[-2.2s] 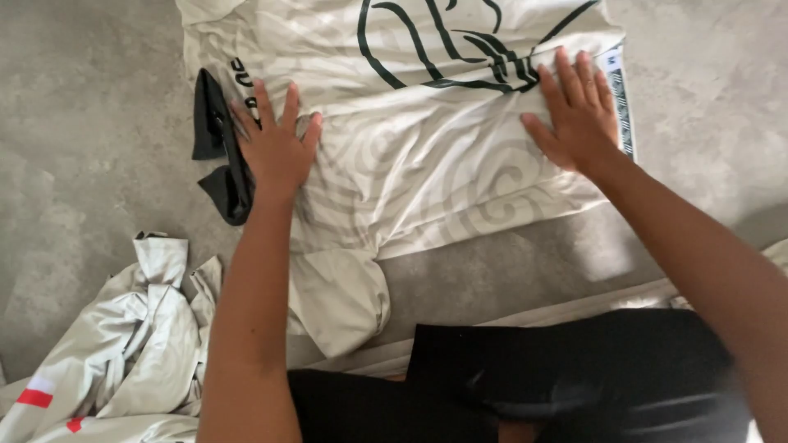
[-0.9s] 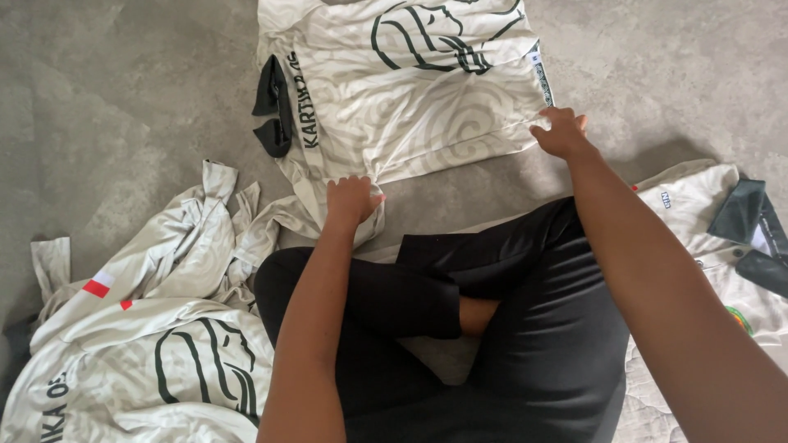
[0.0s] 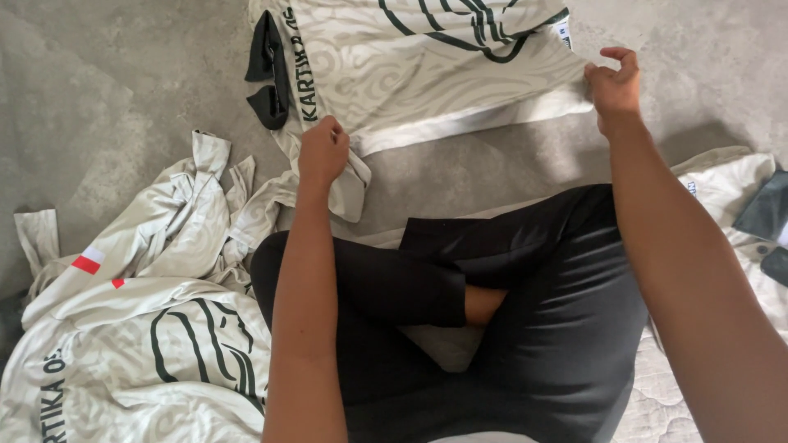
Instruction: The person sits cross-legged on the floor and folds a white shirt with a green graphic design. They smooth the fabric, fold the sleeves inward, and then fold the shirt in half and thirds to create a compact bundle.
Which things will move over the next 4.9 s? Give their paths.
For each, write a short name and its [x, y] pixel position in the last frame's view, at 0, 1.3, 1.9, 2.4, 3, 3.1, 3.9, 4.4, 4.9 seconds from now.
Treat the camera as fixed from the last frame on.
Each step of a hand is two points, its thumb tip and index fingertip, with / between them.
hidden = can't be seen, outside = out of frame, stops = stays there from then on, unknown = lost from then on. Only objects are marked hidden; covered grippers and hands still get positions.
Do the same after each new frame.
white shirt with green graphic: [425, 49] [424, 83] [430, 91] [429, 98] [428, 95] [427, 92] [409, 47] [375, 44] [372, 48]
left hand: [340, 133]/[339, 142] [308, 202]/[295, 189] [354, 234]/[347, 236] [371, 229]/[359, 239] [336, 221]/[331, 215] [339, 223]/[326, 222] [297, 109]/[256, 98] [286, 99]/[275, 107] [249, 94]/[264, 93]
right hand: [592, 67]/[604, 54] [543, 132]/[541, 115] [534, 137]/[536, 127] [533, 139]/[536, 131] [533, 136]/[536, 129] [533, 135]/[537, 128] [366, 81]/[370, 76] [269, 43]/[273, 24] [259, 44]/[261, 41]

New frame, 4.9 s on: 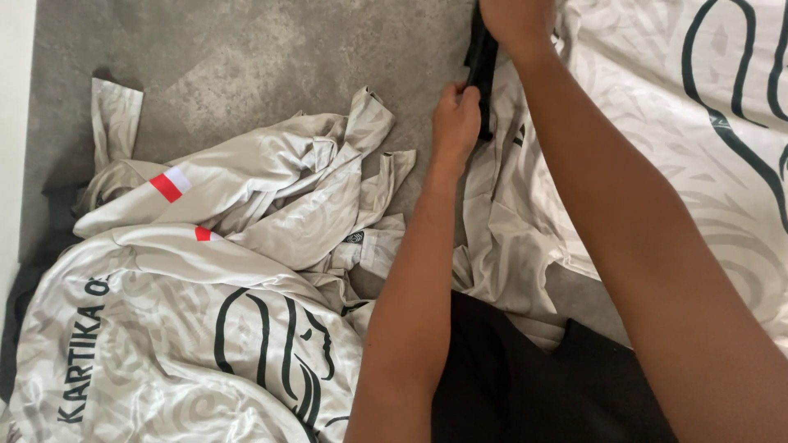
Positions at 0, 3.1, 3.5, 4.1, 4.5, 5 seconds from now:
white shirt with green graphic: [671, 111] [646, 118] [664, 120] [673, 141] [685, 150] [685, 150]
left hand: [469, 90]/[478, 88] [498, 109]/[461, 73] [487, 108]/[453, 76] [471, 120]/[444, 86] [480, 128]/[460, 89] [516, 297]/[480, 272]

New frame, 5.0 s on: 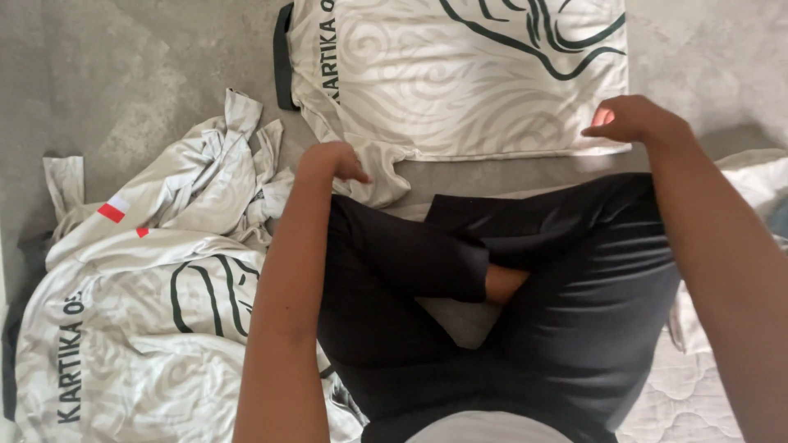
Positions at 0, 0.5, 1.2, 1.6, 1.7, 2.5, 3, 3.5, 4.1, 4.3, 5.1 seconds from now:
white shirt with green graphic: [462, 49] [457, 46] [461, 55] [460, 61] [460, 62] [466, 69] [466, 78] [459, 71] stops
left hand: [371, 179]/[345, 176] [366, 211]/[341, 203] [355, 141]/[337, 140] [359, 192]/[349, 193] [359, 183]/[349, 198] [320, 138]/[312, 147] [304, 153]/[297, 148] [406, 216]/[374, 205] [396, 207]/[374, 205] [375, 168]/[364, 167] [361, 170]/[319, 157]
right hand: [584, 134]/[598, 131] [601, 163]/[601, 145] [601, 138]/[597, 137] [614, 154]/[614, 152] [608, 159]/[612, 153] [589, 106]/[611, 110] [589, 112]/[615, 114] [579, 159]/[588, 149] [589, 157]/[594, 151] [587, 132]/[593, 129] [601, 96]/[614, 94]

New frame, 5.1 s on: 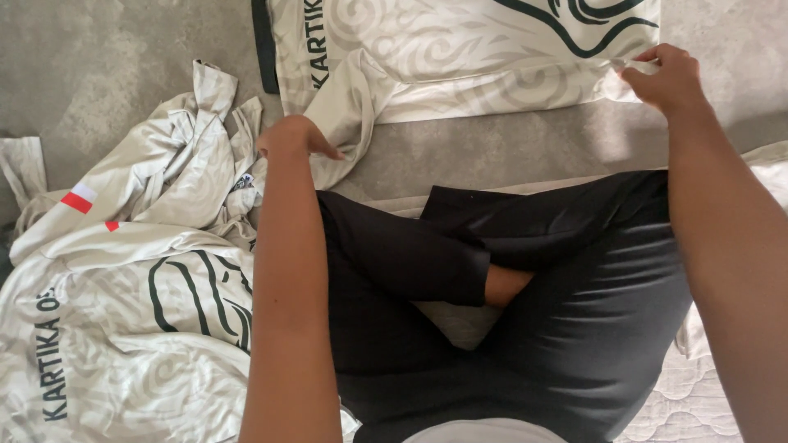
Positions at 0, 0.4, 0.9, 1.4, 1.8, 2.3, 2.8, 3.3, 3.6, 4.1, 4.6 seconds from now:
white shirt with green graphic: [462, 37] [467, 34] [466, 30] [465, 32] [467, 32] [463, 30] [466, 33] [461, 28] [463, 23] [454, 22] [459, 38]
left hand: [347, 156]/[301, 139] [340, 144]/[332, 147] [295, 25]/[299, 23] [316, 81]/[298, 68] [322, 84]/[312, 85] [278, 22]/[263, 5] [318, 61]/[310, 72] [325, 58]/[300, 49] [310, 66]/[296, 74] [329, 82]/[305, 62] [335, 72]/[321, 84]
right hand: [622, 70]/[637, 68] [622, 72]/[636, 68] [623, 70]/[636, 68] [633, 76]/[636, 72] [656, 49]/[658, 38] [674, 36]/[684, 16] [667, 60]/[648, 49] [656, 53]/[682, 4] [668, 52]/[675, 20] [655, 54]/[640, 56] [648, 54]/[634, 55]

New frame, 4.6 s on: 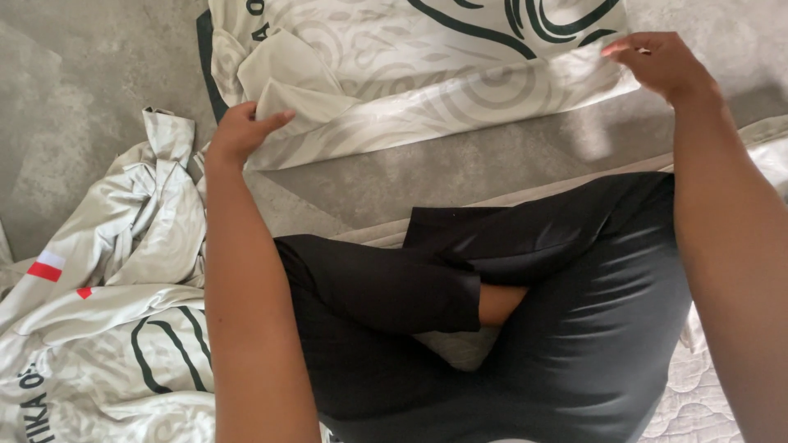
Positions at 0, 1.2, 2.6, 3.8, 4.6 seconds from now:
white shirt with green graphic: [419, 55] [422, 45] [419, 57] [417, 52] [414, 31]
left hand: [292, 110]/[280, 121] [263, 123]/[253, 124] [267, 99]/[260, 111] [288, 85]/[269, 93] [338, 127]/[326, 113]
right hand: [616, 51]/[603, 52] [637, 49]/[637, 34] [619, 34]/[614, 37] [528, 93]/[535, 102] [401, 78]/[406, 77]

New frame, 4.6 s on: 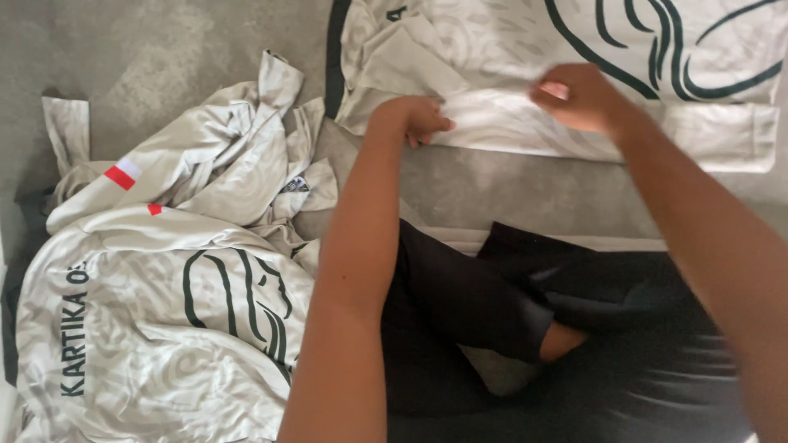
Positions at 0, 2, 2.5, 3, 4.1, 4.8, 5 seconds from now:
white shirt with green graphic: [554, 49] [549, 36] [563, 33] [562, 21] [563, 41] [566, 42] [573, 47]
left hand: [454, 124]/[438, 105] [455, 122]/[443, 120] [455, 126]/[446, 113] [421, 63]/[407, 64] [380, 78]/[380, 75] [380, 89]/[378, 94] [402, 102]/[388, 93]

